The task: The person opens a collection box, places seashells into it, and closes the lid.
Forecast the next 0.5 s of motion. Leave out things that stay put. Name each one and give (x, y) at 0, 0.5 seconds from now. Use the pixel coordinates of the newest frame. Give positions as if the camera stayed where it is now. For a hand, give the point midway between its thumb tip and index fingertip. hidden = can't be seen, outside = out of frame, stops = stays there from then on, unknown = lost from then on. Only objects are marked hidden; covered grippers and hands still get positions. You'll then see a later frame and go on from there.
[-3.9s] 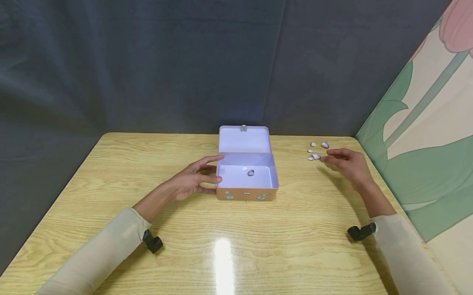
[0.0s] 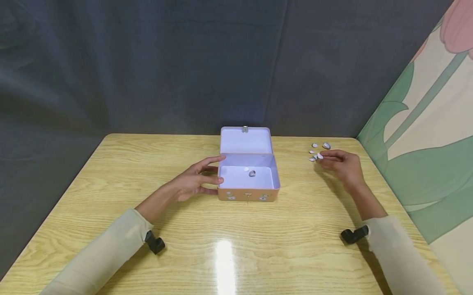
small white and tan seashell: (320, 156) (309, 155)

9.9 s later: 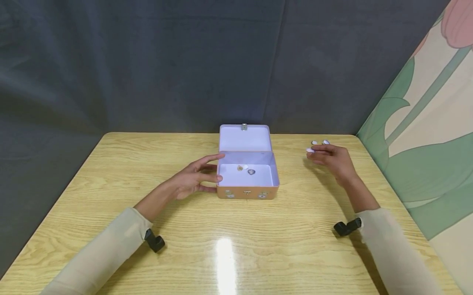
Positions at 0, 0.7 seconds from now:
larger white and purple seashell: (310, 151) (294, 151)
right hand: (316, 151) (299, 151)

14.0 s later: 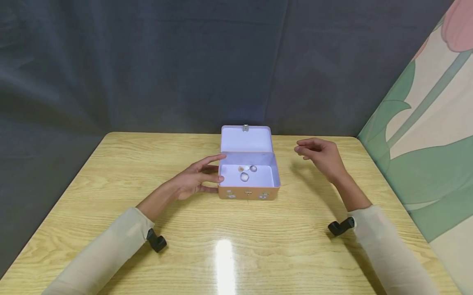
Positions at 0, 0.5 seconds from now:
right hand: (302, 146) (314, 143)

